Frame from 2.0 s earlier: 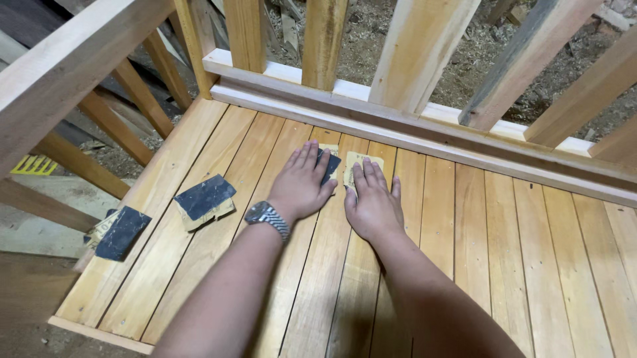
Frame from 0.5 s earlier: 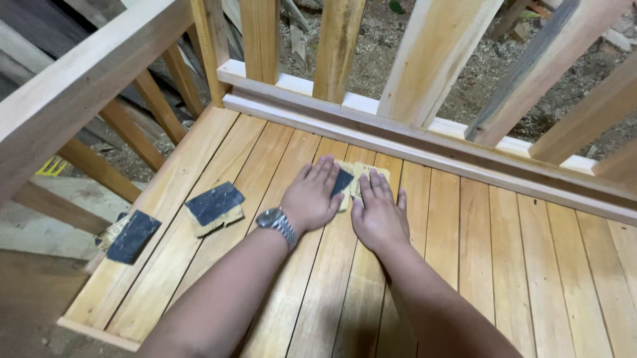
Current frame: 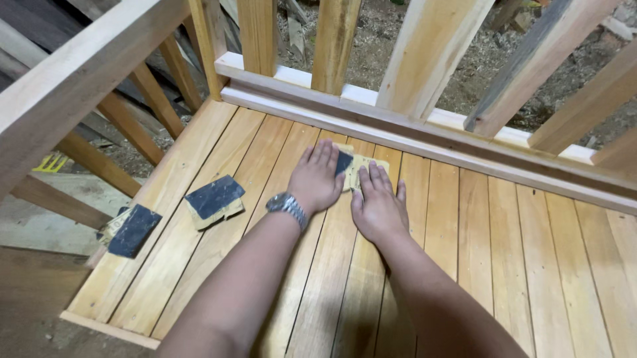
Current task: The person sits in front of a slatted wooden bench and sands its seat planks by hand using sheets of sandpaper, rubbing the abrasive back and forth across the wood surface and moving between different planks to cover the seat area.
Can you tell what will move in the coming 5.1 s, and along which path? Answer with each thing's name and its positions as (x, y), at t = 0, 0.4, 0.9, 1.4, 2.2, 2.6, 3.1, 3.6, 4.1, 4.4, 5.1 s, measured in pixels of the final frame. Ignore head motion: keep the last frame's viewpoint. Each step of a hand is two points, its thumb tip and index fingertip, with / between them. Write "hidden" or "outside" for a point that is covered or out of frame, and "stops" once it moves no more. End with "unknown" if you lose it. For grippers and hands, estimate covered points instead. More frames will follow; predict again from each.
folded black and yellow sandpaper sheet: (341, 162) (344, 171) (346, 168) (345, 158) (336, 185) (327, 177) (317, 168) (318, 190) (328, 181) (328, 182) (322, 208)
left hand: (343, 175)/(333, 146) (347, 182)/(338, 152) (347, 183)/(342, 154) (346, 171)/(338, 143) (334, 199)/(326, 165) (326, 187)/(317, 158) (315, 178)/(304, 149) (313, 202)/(305, 171) (332, 199)/(323, 166) (334, 197)/(321, 164) (307, 220)/(293, 179)

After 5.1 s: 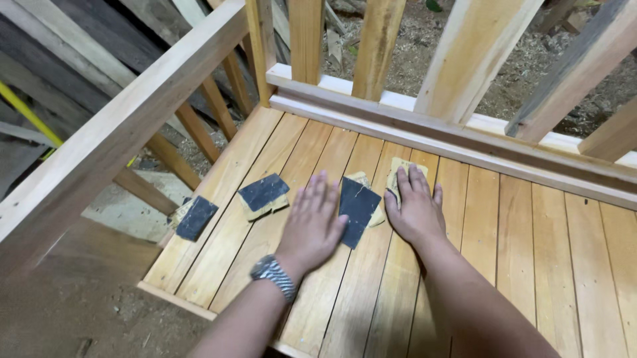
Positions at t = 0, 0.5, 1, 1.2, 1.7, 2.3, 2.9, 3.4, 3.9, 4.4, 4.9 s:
folded black and yellow sandpaper sheet: (358, 209) (354, 207) (354, 164) (333, 197) (330, 204) (326, 186) (335, 165) (335, 176) (328, 190) (327, 192) (319, 188)
left hand: (344, 219)/(332, 181) (297, 221)/(280, 193) (297, 221)/(280, 192) (297, 220)/(280, 190) (306, 222)/(280, 190) (307, 223)/(279, 189) (299, 220)/(281, 190) (302, 220)/(282, 190) stops
right hand: (387, 195)/(402, 168) (359, 206)/(371, 178) (342, 174)/(352, 146) (338, 222)/(334, 189) (334, 218)/(332, 185) (328, 202)/(325, 168) (331, 168)/(332, 141) (333, 180)/(334, 149) (329, 194)/(321, 165) (332, 189)/(355, 155) (307, 206)/(328, 170)

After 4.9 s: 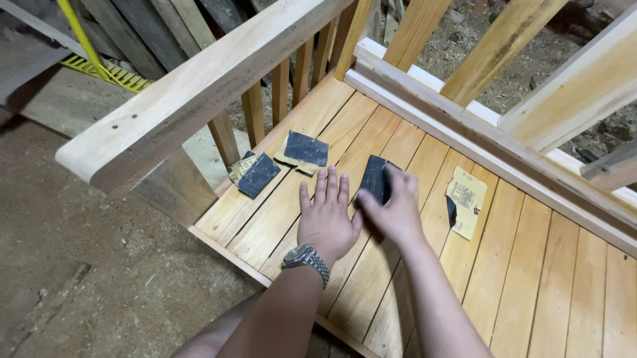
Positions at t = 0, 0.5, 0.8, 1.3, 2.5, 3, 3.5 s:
folded black and yellow sandpaper sheet: (376, 181) (409, 174) (399, 200) (393, 199) (387, 197) (389, 200) (392, 199)
right hand: (362, 196)/(391, 167) (425, 174)/(426, 166) (409, 194)/(424, 188) (409, 197)/(418, 193) (360, 226)/(368, 185) (372, 244)/(370, 204) (387, 237)/(382, 196)

